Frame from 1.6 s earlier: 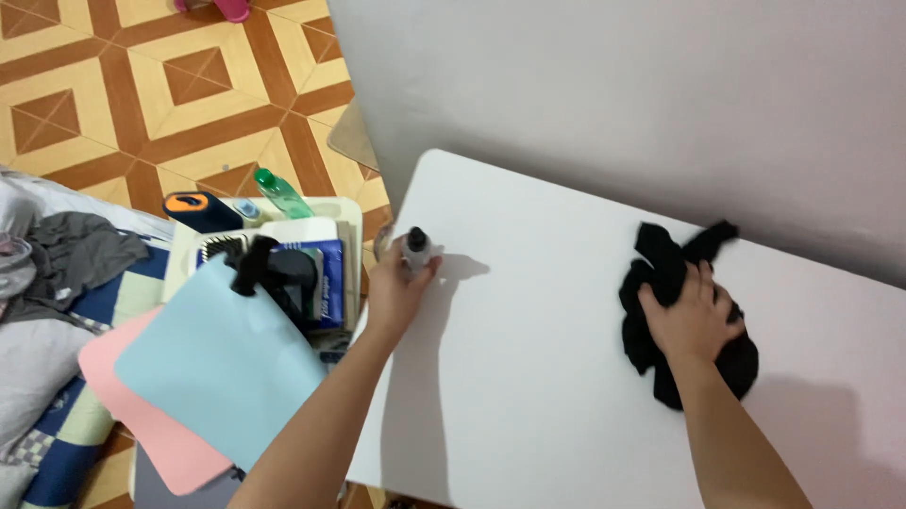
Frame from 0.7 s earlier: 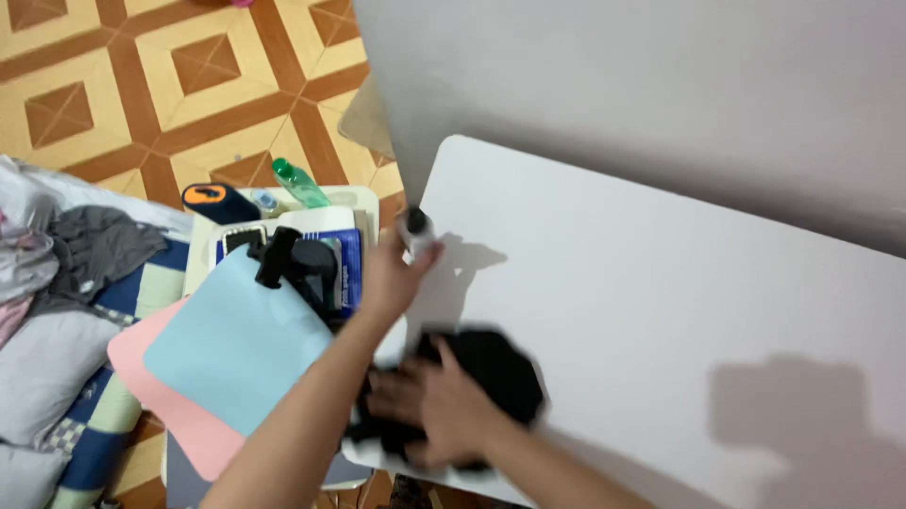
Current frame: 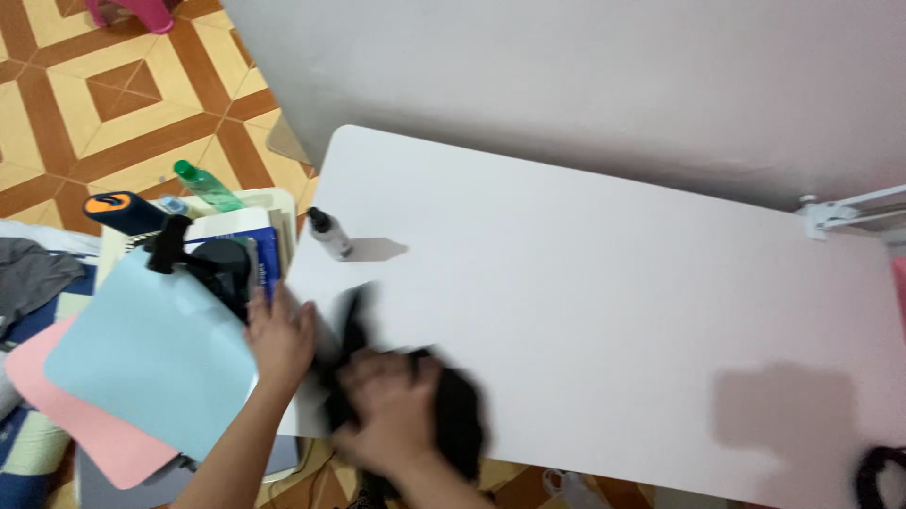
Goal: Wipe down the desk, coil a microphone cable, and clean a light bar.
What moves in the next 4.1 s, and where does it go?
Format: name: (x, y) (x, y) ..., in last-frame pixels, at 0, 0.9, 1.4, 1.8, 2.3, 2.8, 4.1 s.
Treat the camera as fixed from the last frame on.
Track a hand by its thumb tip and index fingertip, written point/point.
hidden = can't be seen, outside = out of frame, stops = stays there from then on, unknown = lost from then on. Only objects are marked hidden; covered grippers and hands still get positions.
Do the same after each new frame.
black cloth: (411, 403) (617, 394) outside outside outside (733, 455) outside
bundled white USB cord: hidden hidden (550, 466) (550, 466) (550, 466) (550, 466) outside
left hand: (311, 306)/(276, 281) (383, 364)/(359, 320) (259, 357)/(234, 326) (408, 412)/(398, 377) outside/(623, 476) (714, 469)/(706, 386) outside
right hand: (345, 435)/(350, 375) (571, 355)/(622, 338) outside/(274, 508) outside outside outside outside

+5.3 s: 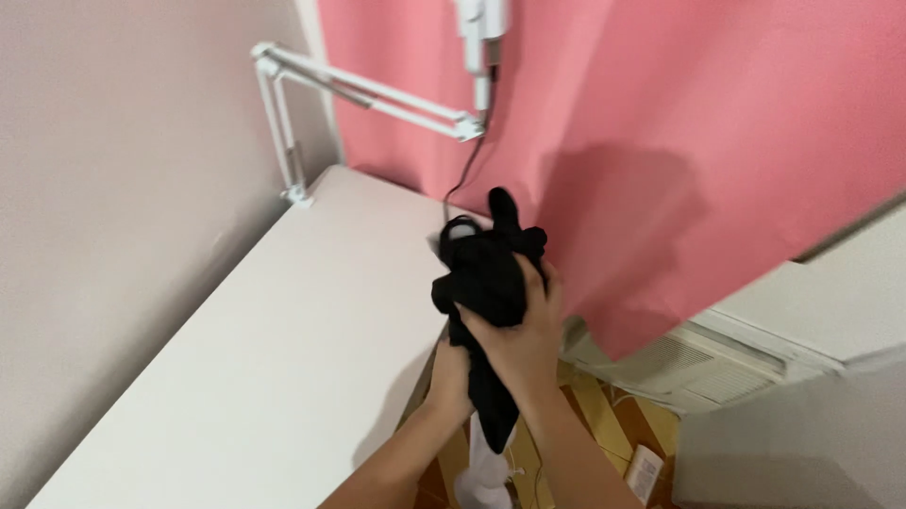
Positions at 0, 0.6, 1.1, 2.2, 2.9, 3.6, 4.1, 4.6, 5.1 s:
black cloth: (490, 294) (562, 318) (570, 312) (592, 333) (590, 330) (644, 286) (654, 272) (671, 218) (641, 275)
white light bar with round bulbs: (481, 396) (528, 334) (531, 325) (559, 270) (550, 270) (583, 261) (578, 261) (596, 246) (557, 244)
bundled white USB cord: hidden hidden hidden (569, 395) hidden hidden hidden (572, 373) (654, 416)
left hand: (475, 331)/(491, 332) (559, 262)/(564, 260) (566, 248)/(565, 223) (584, 190)/(605, 191) (608, 152)/(621, 182) (616, 223)/(613, 229) (601, 221)/(608, 230) (626, 279)/(614, 259) (596, 202)/(590, 182)
right hand: (461, 310)/(513, 254) (585, 280)/(589, 262) (575, 293)/(573, 275) (568, 312)/(595, 265) (572, 291)/(579, 272) (619, 242)/(630, 226) (615, 245)/(629, 227) (661, 199)/(704, 158) (594, 284)/(610, 234)

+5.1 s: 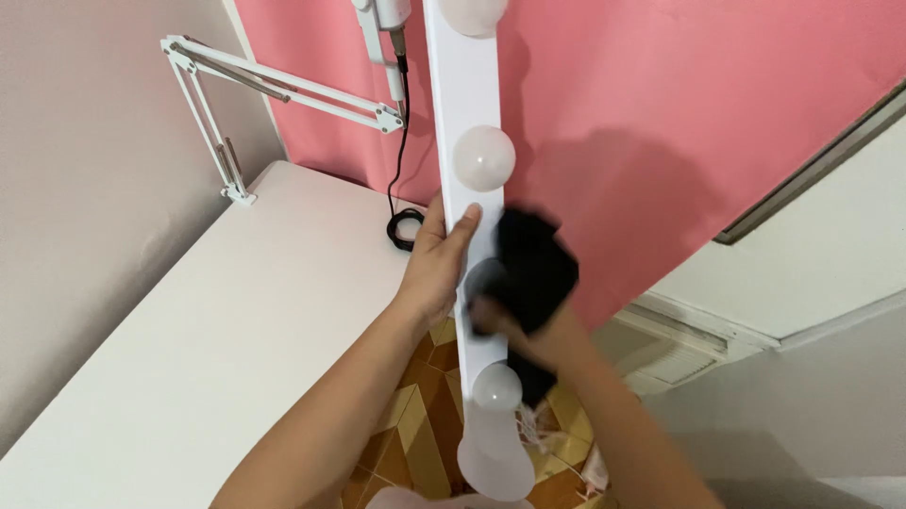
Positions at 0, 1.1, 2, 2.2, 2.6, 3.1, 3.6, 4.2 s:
black cloth: (528, 283) (543, 293) (517, 341) (513, 346) (553, 285) (555, 345) (533, 344) (552, 331)
white light bar with round bulbs: (481, 247) (502, 235) (490, 257) (492, 257) (514, 230) (512, 225) (511, 209) (530, 207)
bundled white USB cord: (535, 428) hidden hidden hidden (516, 420) hidden hidden hidden
left hand: (476, 211)/(478, 189) (507, 214)/(502, 185) (486, 174)/(501, 170) (480, 175)/(496, 172) (501, 261)/(498, 215) (498, 226)/(498, 195) (497, 209)/(489, 175) (522, 233)/(505, 189)
right hand: (470, 297)/(492, 243) (516, 264)/(510, 257) (470, 320)/(494, 306) (477, 314)/(494, 301) (493, 305)/(497, 292) (525, 308)/(518, 294) (531, 310)/(527, 294) (551, 336)/(548, 321)

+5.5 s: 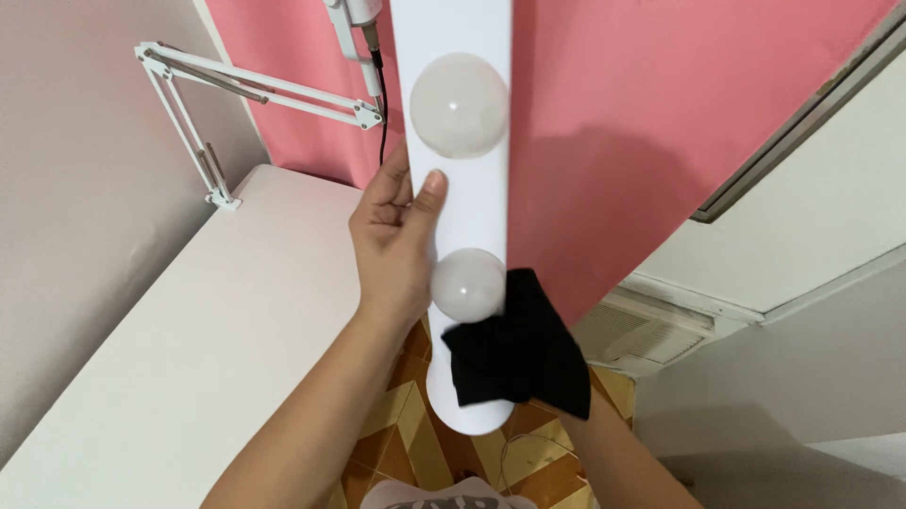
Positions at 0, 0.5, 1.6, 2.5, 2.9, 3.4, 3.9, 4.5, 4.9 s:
black cloth: (521, 351) (498, 390) (492, 233) (515, 183) (484, 133) (433, 88) (234, 96) (266, 322) (266, 322)
white light bar with round bulbs: (464, 198) (467, 214) (461, 219) (467, 242) (434, 231) (397, 243) (42, 217) outside outside
bundled white USB cord: hidden hidden (420, 439) (471, 398) (491, 382) (376, 364) (229, 341) (93, 276) (230, 285)
left hand: (440, 176)/(421, 129) (442, 208)/(460, 212) (432, 297)/(406, 301) (452, 312)/(461, 262) (419, 238)/(429, 230) (385, 260)/(390, 248) outside outside outside
right hand: (525, 299)/(526, 283) (526, 289)/(530, 274) (453, 202)/(463, 178) (465, 160)/(481, 115) (437, 114)/(444, 101) (390, 22)/(395, 27) outside (226, 291)/(191, 245) (225, 291)/(211, 285)

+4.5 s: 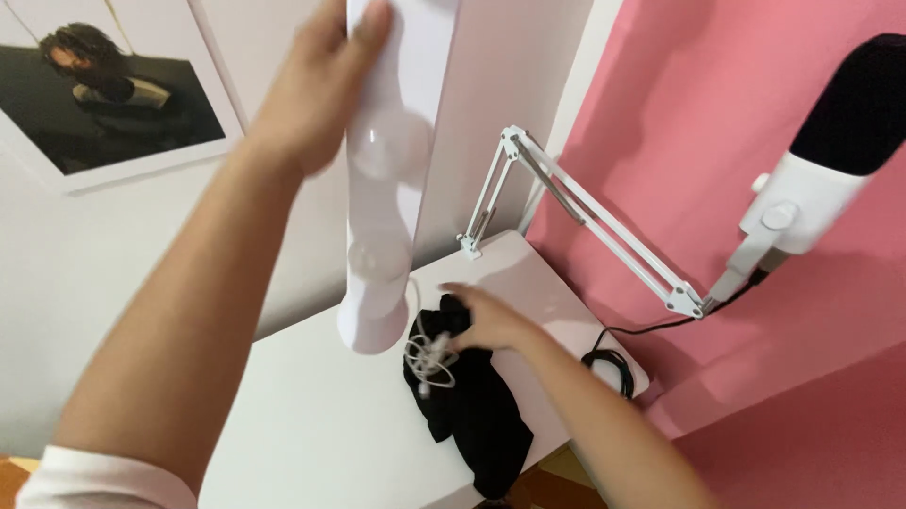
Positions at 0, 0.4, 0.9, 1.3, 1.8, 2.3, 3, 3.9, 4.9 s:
white light bar with round bulbs: (389, 156) (391, 131) (406, 142) (339, 170) (277, 216) (246, 239) stops
bundled white USB cord: (429, 359) (458, 349) (481, 351) (448, 359) (414, 378) (391, 381) (375, 389) (368, 387) (390, 414)
left hand: (381, 17)/outside outside (376, 9)/(394, 20) (335, 164)/(340, 149) (294, 234)/(307, 227) (291, 268)/(294, 259) (323, 393)/(361, 388) (348, 389)/(353, 379) (363, 387)/(379, 396)
right hand: (450, 350)/(446, 287) (452, 352)/(443, 337) (482, 328)/(472, 330) (460, 335)/(449, 340) (428, 350)/(414, 357) (398, 351)/(387, 358) (392, 357)/(383, 371) (396, 373)/(377, 384) (391, 395)/(383, 386)

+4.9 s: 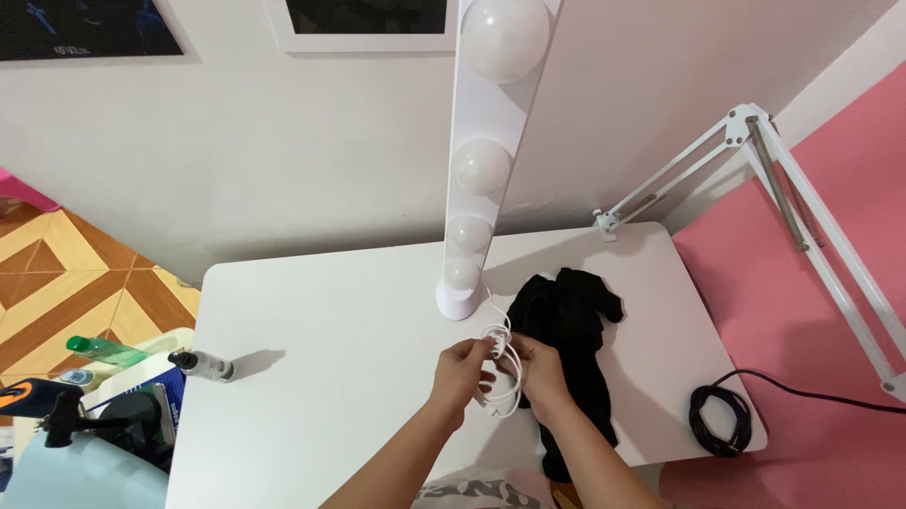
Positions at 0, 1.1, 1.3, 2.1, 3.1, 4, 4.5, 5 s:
bundled white USB cord: (500, 370) (496, 343) (493, 340) (481, 337) (486, 329) (494, 336) (495, 325) (487, 323)
left hand: (488, 337)/(496, 350) (490, 335)/(487, 335) (492, 340)/(490, 332) (491, 346)/(486, 340) (477, 324)/(470, 313) (493, 331)/(491, 327) (465, 312)/(476, 306) (473, 325)/(480, 307)
right hand: (501, 351)/(495, 338) (518, 337)/(518, 322) (507, 341)/(508, 322) (496, 336)/(490, 318) (502, 326)/(495, 317) (518, 321)/(508, 314) (531, 312)/(528, 306) (507, 346)/(496, 336)

